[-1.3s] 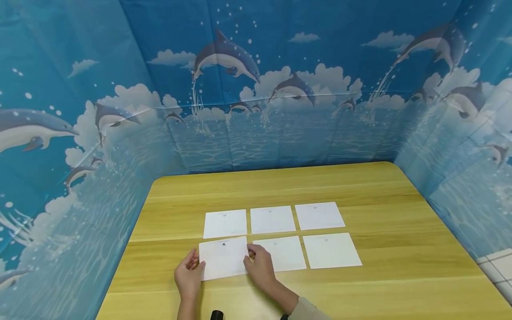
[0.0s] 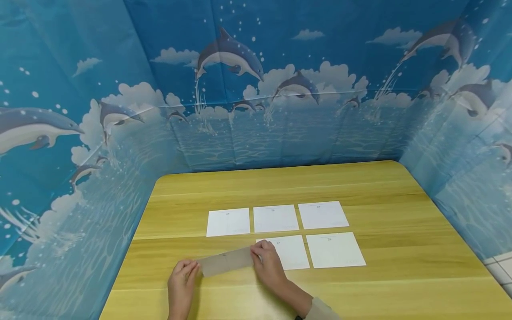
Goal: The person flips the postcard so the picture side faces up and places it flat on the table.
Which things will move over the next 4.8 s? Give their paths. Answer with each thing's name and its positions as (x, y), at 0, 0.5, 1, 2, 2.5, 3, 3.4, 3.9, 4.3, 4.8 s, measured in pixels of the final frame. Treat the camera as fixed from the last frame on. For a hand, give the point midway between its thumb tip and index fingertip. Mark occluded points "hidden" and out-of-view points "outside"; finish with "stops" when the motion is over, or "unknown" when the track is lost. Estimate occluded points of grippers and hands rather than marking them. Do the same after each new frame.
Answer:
cream postcard with red Chinese calligraphy: (226, 261) (227, 270) (227, 278) (228, 276) (227, 275) (227, 275) (228, 271) (226, 261) stops
left hand: (207, 265) (208, 278) (208, 286) (208, 285) (208, 284) (210, 283) (209, 279) (209, 268) (212, 266) (213, 267)
right hand: (258, 253) (259, 264) (261, 273) (259, 275) (260, 274) (259, 272) (257, 269) (255, 261) stops

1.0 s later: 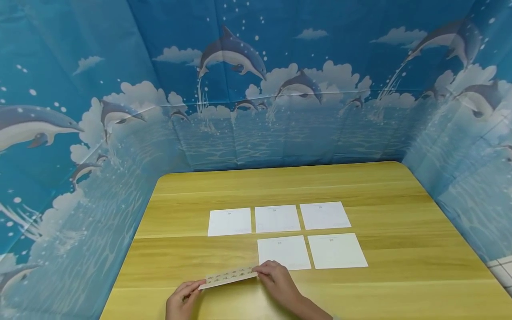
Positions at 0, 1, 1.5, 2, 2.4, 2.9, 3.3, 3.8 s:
cream postcard with red Chinese calligraphy: (229, 277) (229, 276) (229, 275) (229, 274) (229, 270) (228, 261) stops
left hand: (209, 286) (209, 285) (210, 283) (211, 282) (211, 278) (210, 267) (213, 265) (215, 266)
right hand: (262, 273) (261, 275) (261, 274) (260, 272) (259, 269) (256, 261) stops

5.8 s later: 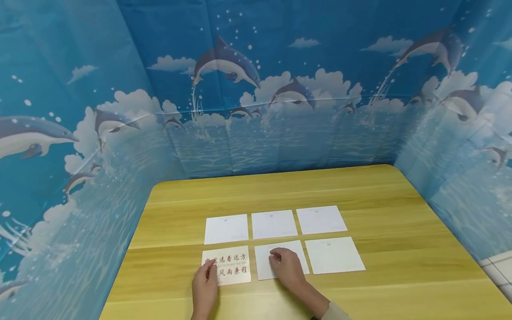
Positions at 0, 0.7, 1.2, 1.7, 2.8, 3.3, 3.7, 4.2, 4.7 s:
left hand: (222, 262) (255, 257) (264, 260) stops
right hand: (278, 256) (308, 251) (312, 252) stops

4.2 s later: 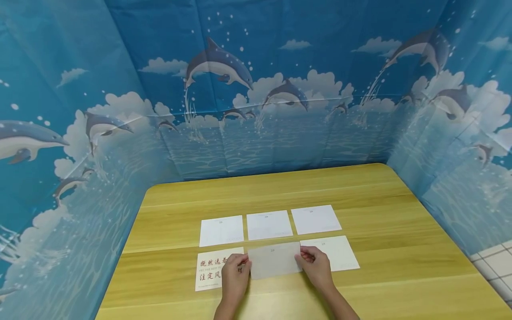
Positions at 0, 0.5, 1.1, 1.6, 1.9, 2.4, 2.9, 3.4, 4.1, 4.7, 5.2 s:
white postcard with blue text bars: (274, 260) (275, 262) (275, 264) (275, 267) (276, 270) (277, 275) (279, 280) (281, 283) (282, 285) (281, 282) (280, 273)
left hand: (259, 260) (258, 263) (258, 265) (258, 269) (259, 273) (260, 280) (262, 286) (263, 290) (265, 292) (265, 288) (264, 281)
right hand: (305, 253) (306, 255) (308, 258) (310, 263) (310, 265) (311, 271) (314, 280) (315, 282) (313, 282) (311, 281) (311, 273)

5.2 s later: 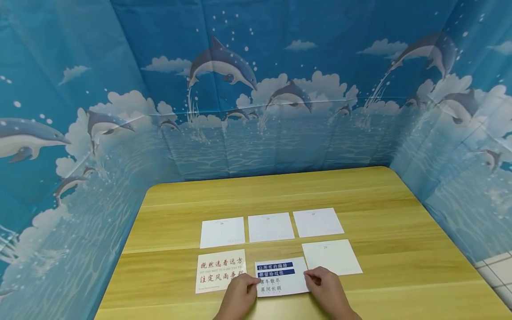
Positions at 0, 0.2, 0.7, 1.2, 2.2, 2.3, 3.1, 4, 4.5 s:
white postcard with blue text bars: (282, 276) (280, 274) (277, 268) stops
left hand: (266, 284) (264, 281) (261, 273) (262, 273) (263, 271) (264, 271) (266, 275) (274, 265) (296, 258)
right hand: (313, 277) (311, 273) (306, 268) (306, 265) (306, 266) (306, 266) (305, 266) (310, 262) (359, 258)

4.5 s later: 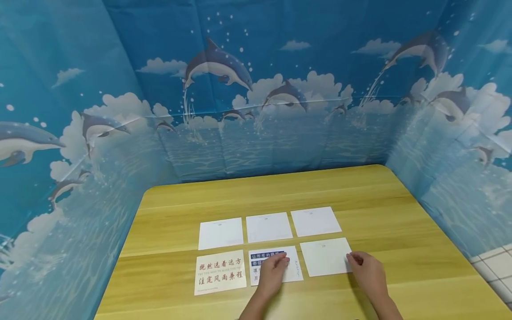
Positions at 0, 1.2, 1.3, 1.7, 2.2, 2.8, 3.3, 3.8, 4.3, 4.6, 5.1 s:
pale cream postcard: (327, 257) (327, 258) (327, 258) (327, 257) (327, 257) (329, 255) (332, 254) (333, 256) (334, 259) (335, 261) (338, 266)
left hand: (294, 257) (311, 264) (310, 264) (314, 261) (314, 260) (313, 255) (315, 254) (317, 254) (317, 256) (318, 259) (320, 268)
right hand: (356, 256) (362, 253) (361, 253) (360, 252) (361, 252) (361, 253) (364, 252) (367, 253) (368, 255) (371, 259) (374, 266)

